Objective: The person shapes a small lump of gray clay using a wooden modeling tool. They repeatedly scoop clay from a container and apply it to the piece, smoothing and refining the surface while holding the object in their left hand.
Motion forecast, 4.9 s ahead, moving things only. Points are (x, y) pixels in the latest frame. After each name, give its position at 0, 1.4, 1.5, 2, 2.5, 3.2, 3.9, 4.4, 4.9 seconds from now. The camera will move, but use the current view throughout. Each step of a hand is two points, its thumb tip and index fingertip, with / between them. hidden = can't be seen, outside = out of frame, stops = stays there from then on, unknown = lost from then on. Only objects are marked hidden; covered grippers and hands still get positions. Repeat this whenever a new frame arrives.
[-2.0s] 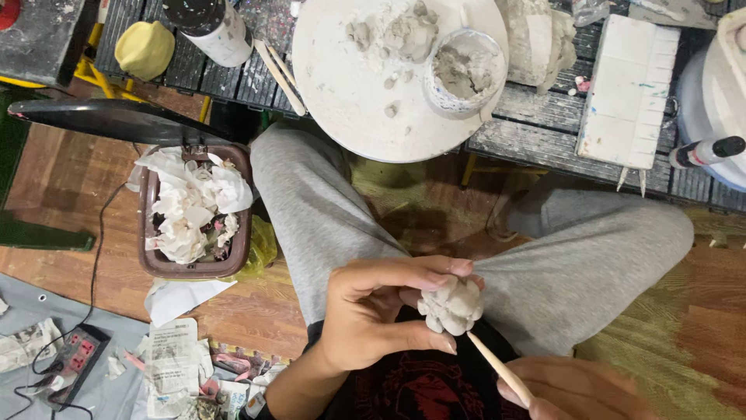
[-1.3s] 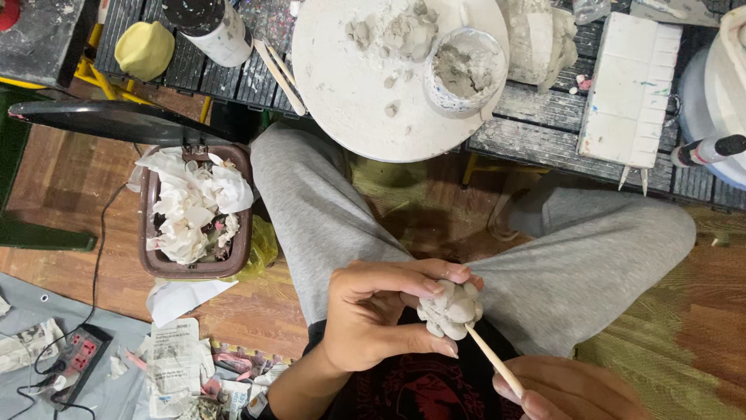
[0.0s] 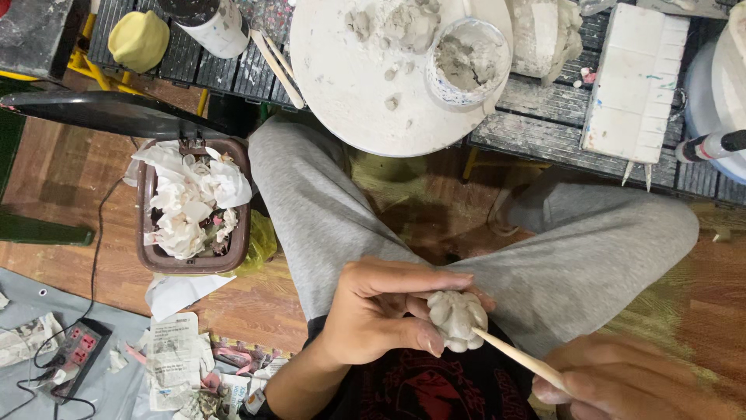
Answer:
small gray clay sculpture: (457, 320) (458, 323) (459, 316) (458, 298) (458, 293) (447, 262) (442, 266) (440, 272) (429, 253)
wooden modeling knife: (562, 380) (619, 356) (603, 323) (589, 300) (594, 301) (600, 321) (569, 345) (573, 341) (610, 300)
left hand: (442, 344)/(462, 276) (441, 359)/(458, 289) (444, 352)/(461, 277) (446, 319)/(465, 257) (445, 317)/(460, 252) (433, 273)/(451, 225) (431, 284)/(444, 234) (428, 287)/(440, 239) (418, 270)/(425, 222)
right hand: (566, 409)/(552, 367) (611, 362)/(595, 345) (613, 320)/(584, 325) (593, 285)/(567, 292) (601, 287)/(575, 297) (615, 330)/(584, 291) (603, 363)/(544, 317) (591, 344)/(544, 313) (598, 306)/(583, 278)

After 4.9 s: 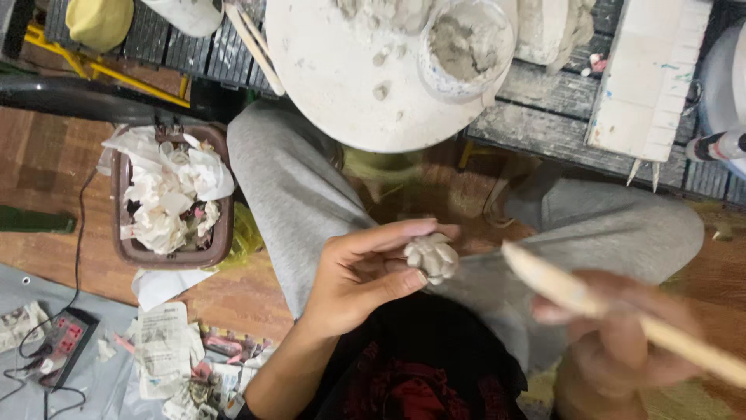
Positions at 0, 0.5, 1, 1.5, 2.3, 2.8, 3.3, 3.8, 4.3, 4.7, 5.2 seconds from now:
small gray clay sculpture: (431, 258) (400, 196) (406, 180) (406, 186) (403, 186) (408, 189) (420, 209) (427, 220) stops
wooden modeling knife: (629, 318) (597, 81) (557, 63) (540, 55) (548, 64) (596, 234) (562, 260) (562, 255) (561, 263) (541, 289) (532, 285)
left hand: (418, 276)/(428, 223) (390, 208)/(396, 173) (403, 204)/(400, 153) (403, 210)/(399, 159) (403, 211)/(399, 161) (407, 219)/(402, 166) (410, 240)/(419, 176) (417, 253)/(422, 198) stops
right hand: (615, 324)/(600, 292) (556, 65)/(553, 65) (518, 57)/(519, 50) (501, 52)/(506, 43) (512, 59)/(511, 51) (643, 228)/(583, 218) (588, 260)/(548, 248) (570, 254)/(548, 241) (559, 264)/(538, 253) (537, 296)/(531, 284) (519, 298)/(523, 279)

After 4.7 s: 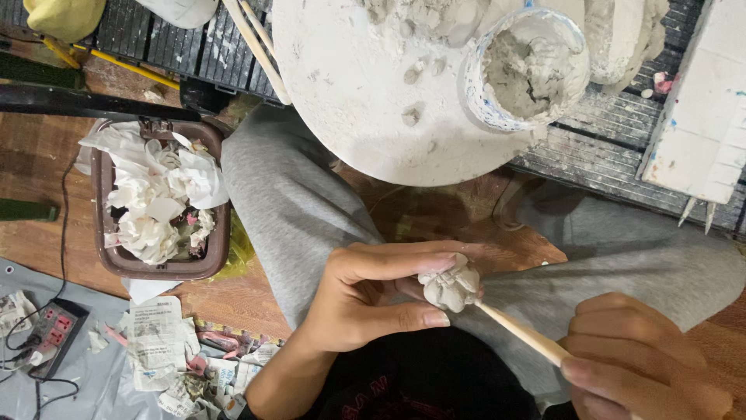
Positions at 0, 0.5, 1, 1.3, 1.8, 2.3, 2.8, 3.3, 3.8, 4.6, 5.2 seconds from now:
wooden modeling knife: (577, 365) (567, 363) (558, 366) (563, 363) (588, 379) (574, 369) (565, 365) (605, 371) (598, 327) (576, 306) (571, 298)
left hand: (440, 318)/(451, 260) (438, 316)/(447, 257) (441, 315)/(449, 258) (438, 316)/(449, 255) (422, 317)/(449, 259) (431, 323)/(450, 260) (434, 326)/(453, 259) (447, 317)/(444, 255) (456, 324)/(450, 260) stops
right hand: (571, 373)/(564, 357) (550, 374)/(558, 356) (546, 389)/(548, 359) (550, 388)/(555, 359) (582, 387)/(589, 371) (567, 372)/(567, 353) (565, 373)/(563, 351) (633, 374)/(588, 342) (598, 318)/(566, 304) (597, 291)/(562, 306) (628, 281)/(574, 306)

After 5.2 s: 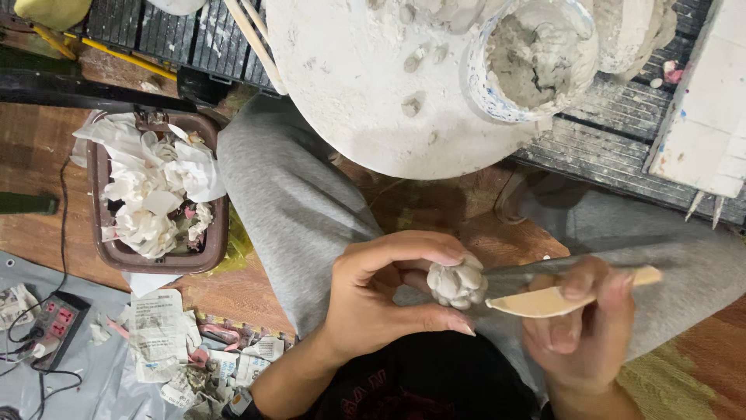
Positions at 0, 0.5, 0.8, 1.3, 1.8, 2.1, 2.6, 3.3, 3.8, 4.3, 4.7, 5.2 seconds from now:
small gray clay sculpture: (457, 281) (422, 220) (416, 205) (434, 241) (443, 285) (444, 286) (448, 286) (450, 287) (452, 288) (454, 288) (454, 285) (415, 244)
wooden modeling knife: (575, 294) (526, 211) (532, 217) (592, 312) (565, 365) (557, 361) (557, 361) (559, 364) (578, 367) (569, 367) (578, 368) (479, 245)
left hand: (459, 324)/(454, 255) (430, 248)/(416, 190) (424, 227)/(408, 174) (446, 275)/(435, 218) (456, 330)/(447, 253) (458, 333)/(447, 254) (463, 334)/(446, 264) (466, 337)/(449, 271) (461, 334)/(458, 263) (467, 333)/(462, 265) (465, 330)/(458, 259) (421, 265)/(417, 217)
right hand: (634, 277)/(578, 303) (537, 211)/(514, 191) (541, 217)/(519, 201) (583, 320)/(575, 289) (575, 392)/(551, 353) (553, 381)/(544, 346) (558, 378)/(548, 343) (559, 369)/(550, 343) (617, 398)/(575, 344) (575, 371)/(556, 340) (603, 384)/(566, 347) (466, 254)/(472, 235)

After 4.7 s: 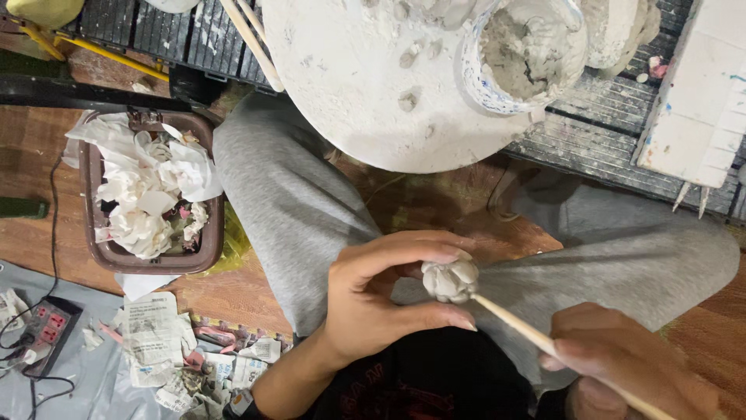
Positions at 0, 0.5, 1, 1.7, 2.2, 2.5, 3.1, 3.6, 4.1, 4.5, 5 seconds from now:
small gray clay sculpture: (450, 279) (411, 240) (410, 235) (422, 287) (425, 293) (426, 292) (429, 293) stops
wooden modeling knife: (571, 358) (473, 241) (494, 262) (572, 318) (577, 329) (576, 350) (588, 353) (589, 352) (552, 365) (562, 368) (583, 355)
left hand: (461, 322)/(454, 253) (417, 261)/(412, 214) (412, 263)/(413, 210) (407, 318)/(430, 249) (411, 323)/(433, 257) (414, 323)/(435, 256) (417, 324)/(442, 253) (418, 326)/(441, 257) (420, 326)/(441, 257) (420, 328)/(442, 257) (434, 342)/(443, 272)
right hand: (595, 373)/(559, 338) (461, 251)/(466, 231) (493, 258)/(499, 242) (564, 314)/(541, 298) (566, 326)/(551, 308) (559, 343)/(546, 318) (572, 342)/(557, 324) (568, 344)/(555, 320) (545, 379)/(539, 341) (561, 370)/(545, 344) (558, 354)/(554, 327)

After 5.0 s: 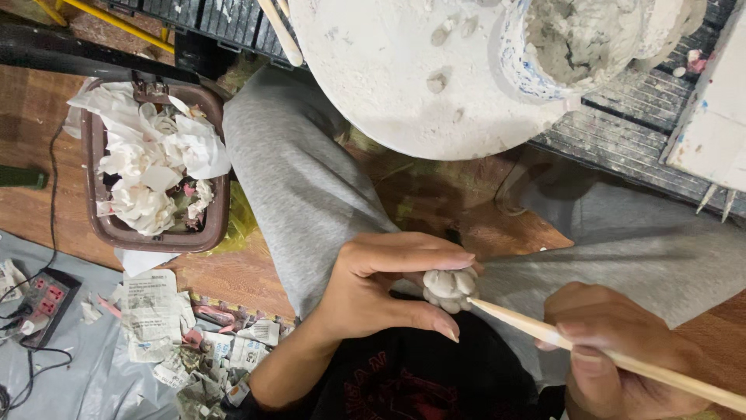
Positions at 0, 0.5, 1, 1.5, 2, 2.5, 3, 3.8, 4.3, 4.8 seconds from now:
small gray clay sculpture: (450, 287) (455, 299) (457, 299) (456, 301) (457, 303) (456, 301) (419, 254) (403, 249) (420, 214) (430, 215)
wooden modeling knife: (606, 354) (583, 367) (567, 367) (574, 368) (566, 370) (588, 368) (477, 208) (484, 211) (526, 220) outside
left hand: (449, 334)/(462, 263) (451, 348)/(468, 274) (455, 348)/(466, 276) (453, 351)/(465, 277) (454, 353)/(466, 278) (456, 346)/(471, 272) (425, 280)/(430, 228) (408, 272)/(411, 222) (429, 238)/(433, 173) (437, 243)/(444, 191)
right hand: (580, 351)/(575, 323) (567, 375)/(558, 347) (553, 368)/(555, 348) (569, 379)/(567, 358) (565, 386)/(566, 364) (593, 352)/(590, 336) (463, 219)/(473, 200) (492, 214)/(474, 198) (524, 221)/(520, 210) outside

